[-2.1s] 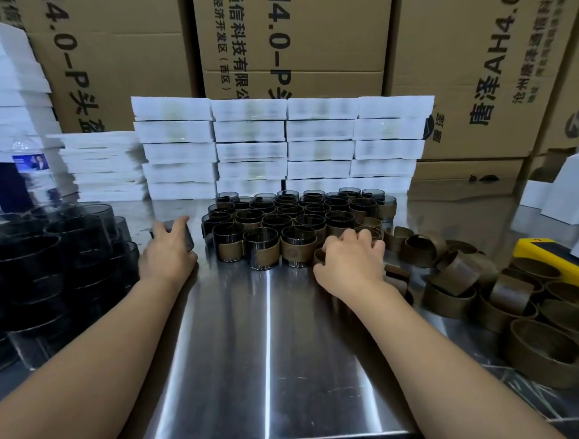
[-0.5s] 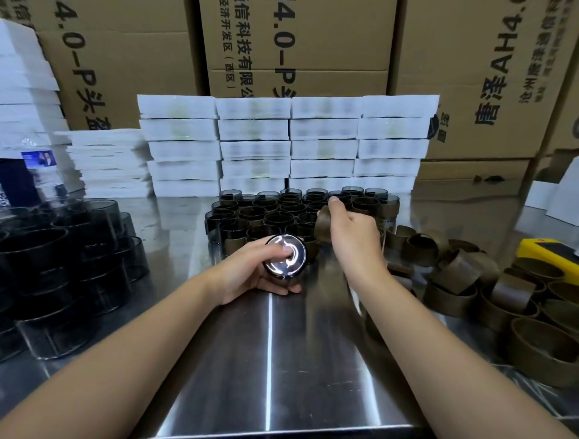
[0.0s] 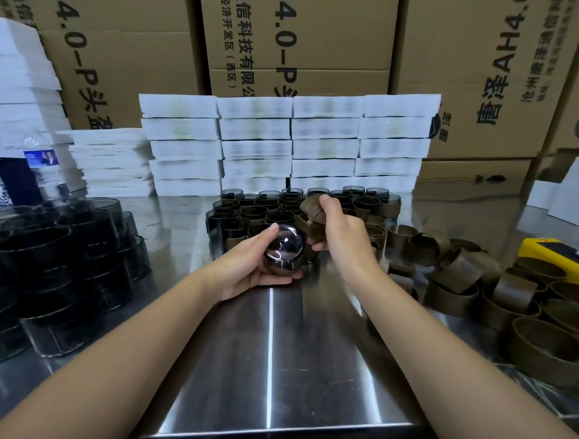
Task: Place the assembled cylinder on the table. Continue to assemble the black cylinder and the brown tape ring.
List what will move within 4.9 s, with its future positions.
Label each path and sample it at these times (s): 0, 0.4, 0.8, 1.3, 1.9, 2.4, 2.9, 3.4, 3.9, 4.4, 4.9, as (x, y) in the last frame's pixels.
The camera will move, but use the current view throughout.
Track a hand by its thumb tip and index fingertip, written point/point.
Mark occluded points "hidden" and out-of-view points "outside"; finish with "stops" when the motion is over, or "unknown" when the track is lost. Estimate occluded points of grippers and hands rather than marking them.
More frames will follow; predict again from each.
smoky black glass cylinder: (283, 249) (277, 247) (276, 249) (279, 249) (277, 249) (277, 249) (281, 251) (288, 247) (286, 240) (281, 240) (281, 238)
brown tape ring: (313, 215) (303, 220) (297, 231) (288, 231) (278, 230) (277, 232) (285, 243) (289, 244) (287, 243) (282, 242) (282, 239)
left hand: (281, 224)/(301, 237) (266, 213)/(291, 232) (274, 217)/(300, 240) (280, 236)/(292, 237) (278, 228)/(293, 233) (277, 238)/(298, 237) (275, 249)/(294, 236) (283, 244)/(303, 242) (275, 235)/(300, 237) (262, 238)/(293, 238) (263, 235)/(293, 235)
right hand: (322, 194)/(306, 227) (296, 204)/(310, 243) (275, 233)/(296, 248) (265, 249)/(304, 239) (288, 217)/(297, 215) (284, 223)/(294, 222) (300, 230)/(289, 229) (298, 210)/(296, 239) (299, 209)/(287, 241) stops

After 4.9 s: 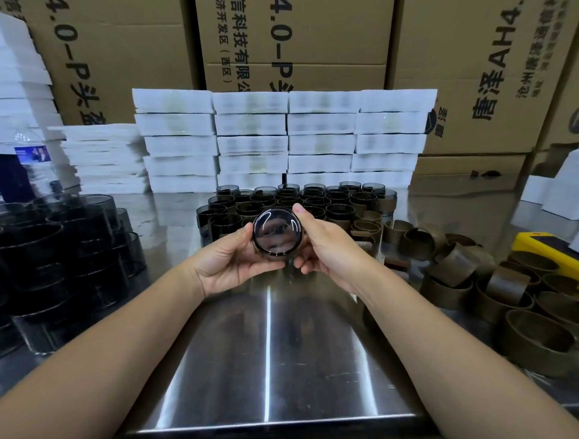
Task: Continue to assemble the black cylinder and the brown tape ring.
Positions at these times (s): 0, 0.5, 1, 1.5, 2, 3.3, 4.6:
smoky black glass cylinder: (277, 233) (294, 229) (339, 224) (336, 231) stops
brown tape ring: (278, 234) (302, 228) (342, 223) (333, 235) (330, 235) hidden (336, 237)
smoky black glass cylinder: hidden hidden hidden hidden hidden (97, 213) (213, 209)
left hand: (258, 230)/(289, 230) (266, 223)/(289, 227) (267, 223)/(284, 229) (261, 224)/(266, 245) (255, 241)/(239, 263) (139, 238)/(132, 224) (229, 223)/(221, 189)
right hand: (292, 201)/(282, 235) (307, 201)/(308, 226) (354, 207)/(352, 221) (336, 227)/(332, 220) (324, 238)/(324, 225) (312, 245)/(315, 230) (356, 241)/(369, 225)

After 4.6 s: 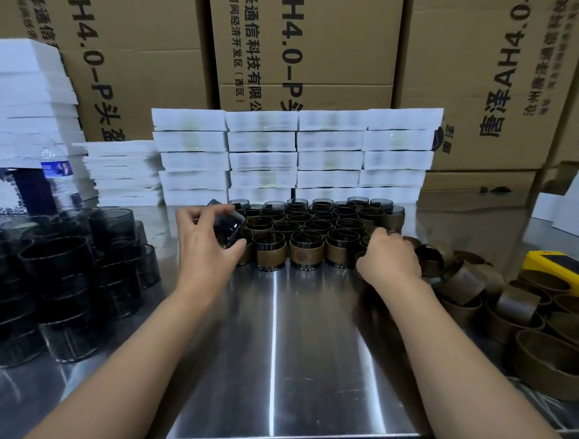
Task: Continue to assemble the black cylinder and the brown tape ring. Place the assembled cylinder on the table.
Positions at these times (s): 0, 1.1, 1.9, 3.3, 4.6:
smoky black glass cylinder: (226, 224) (238, 244) (266, 265) (265, 256) (267, 251)
brown tape ring: (369, 248) (342, 244) (337, 243) (272, 241) (270, 246)
left hand: (241, 238)/(235, 206) (240, 231)/(246, 235) (271, 250)/(278, 254) (275, 252)/(275, 236) (269, 259)/(279, 234)
right hand: (365, 257)/(378, 241) (351, 232)/(351, 233) (340, 214)/(343, 232) (277, 240)/(286, 227) (283, 236)/(283, 237)

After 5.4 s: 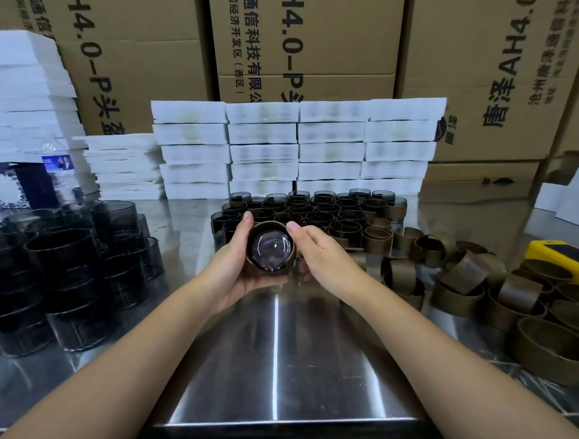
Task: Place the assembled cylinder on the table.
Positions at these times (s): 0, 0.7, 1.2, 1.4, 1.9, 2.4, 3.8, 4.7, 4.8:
smoky black glass cylinder: (271, 248) (272, 249) (267, 259) (257, 250) (272, 260) (276, 258) (278, 264) stops
brown tape ring: (271, 246) (272, 251) (266, 254) (262, 246) (273, 267) stops
smoky black glass cylinder: hidden hidden hidden hidden hidden hidden (117, 211) (266, 231) (266, 231)
left hand: (253, 210)/(288, 232) (259, 218)/(282, 238) (250, 228)/(274, 229) (255, 239)/(270, 231) (287, 263)/(260, 209) (246, 246)/(245, 204) (131, 230)/(135, 203) (247, 230)/(245, 199) (245, 232)/(242, 200)
right hand: (286, 219)/(288, 245) (288, 225)/(281, 255) (285, 227)/(279, 246) (308, 235)/(305, 247) (287, 260)/(290, 254) (277, 264)/(268, 260) (273, 272)/(264, 265) (280, 258)/(291, 245) (276, 258)/(289, 238)

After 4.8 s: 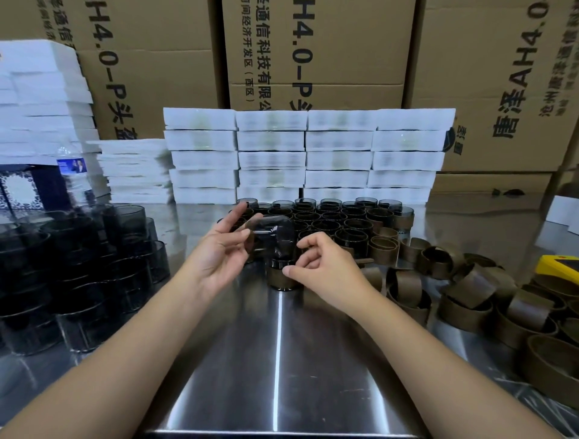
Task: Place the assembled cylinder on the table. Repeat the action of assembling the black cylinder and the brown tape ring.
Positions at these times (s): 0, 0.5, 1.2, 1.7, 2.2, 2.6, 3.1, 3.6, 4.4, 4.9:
smoky black glass cylinder: (282, 273) (282, 273) (307, 257) (318, 249) (320, 247) (320, 247) (320, 247) hidden hidden hidden
brown tape ring: (281, 278) hidden hidden (318, 255) (318, 255) hidden hidden hidden hidden hidden
smoky black glass cylinder: (271, 238) (283, 247) (301, 259) (282, 250) (278, 252) (284, 263) (276, 261) (273, 252) (277, 250) (278, 246)
brown tape ring: (367, 274) (367, 274) (367, 274) (355, 261) (346, 251) (311, 236) (279, 257) (277, 237) (279, 247) (280, 244)
left hand: (251, 238)/(248, 206) (269, 249)/(286, 229) (280, 253)/(287, 246) (279, 259)/(290, 243) (279, 257)/(285, 243) (282, 244)/(301, 248) (274, 231)/(307, 249) (269, 239)/(283, 234) (272, 254)/(281, 229) (271, 245)/(284, 237)
right hand: (281, 266)/(294, 246) (262, 275)/(277, 238) (279, 265)/(295, 246) (300, 275)/(308, 223) (336, 255)/(337, 235) (304, 238)/(302, 211) (277, 267)/(265, 214) (282, 243)/(298, 212) (299, 242)/(302, 230) (298, 229)/(296, 239)

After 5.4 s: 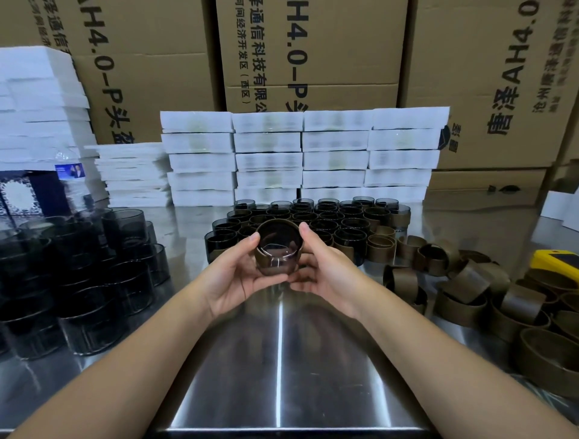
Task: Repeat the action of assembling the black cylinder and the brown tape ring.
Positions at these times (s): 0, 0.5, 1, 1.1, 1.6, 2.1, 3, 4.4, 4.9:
smoky black glass cylinder: (277, 248) (285, 247) (284, 246) (284, 245) (271, 265) (274, 275) (298, 256) (300, 241) (303, 242)
brown tape ring: (278, 243) (286, 243) (285, 247) (283, 246) (271, 266) (273, 274) (296, 264) (297, 249) (304, 248)
smoky black glass cylinder: (124, 229) (124, 229) (124, 229) (124, 229) (124, 229) (124, 229) (124, 229) (151, 221) (265, 237)
left hand: (267, 239)/(289, 240) (274, 241)/(292, 234) (269, 234)/(292, 237) (261, 233)/(291, 240) (265, 233)/(283, 251) (270, 245)/(270, 265) (279, 258)/(203, 236) (171, 211)/(159, 214) (274, 220)/(269, 226)
right hand: (295, 224)/(276, 252) (304, 225)/(286, 241) (303, 226)/(286, 242) (302, 225)/(286, 243) (277, 239)/(270, 258) (275, 238)/(258, 264) (276, 272)/(314, 217) (292, 237)/(304, 211) (368, 251)/(390, 233)

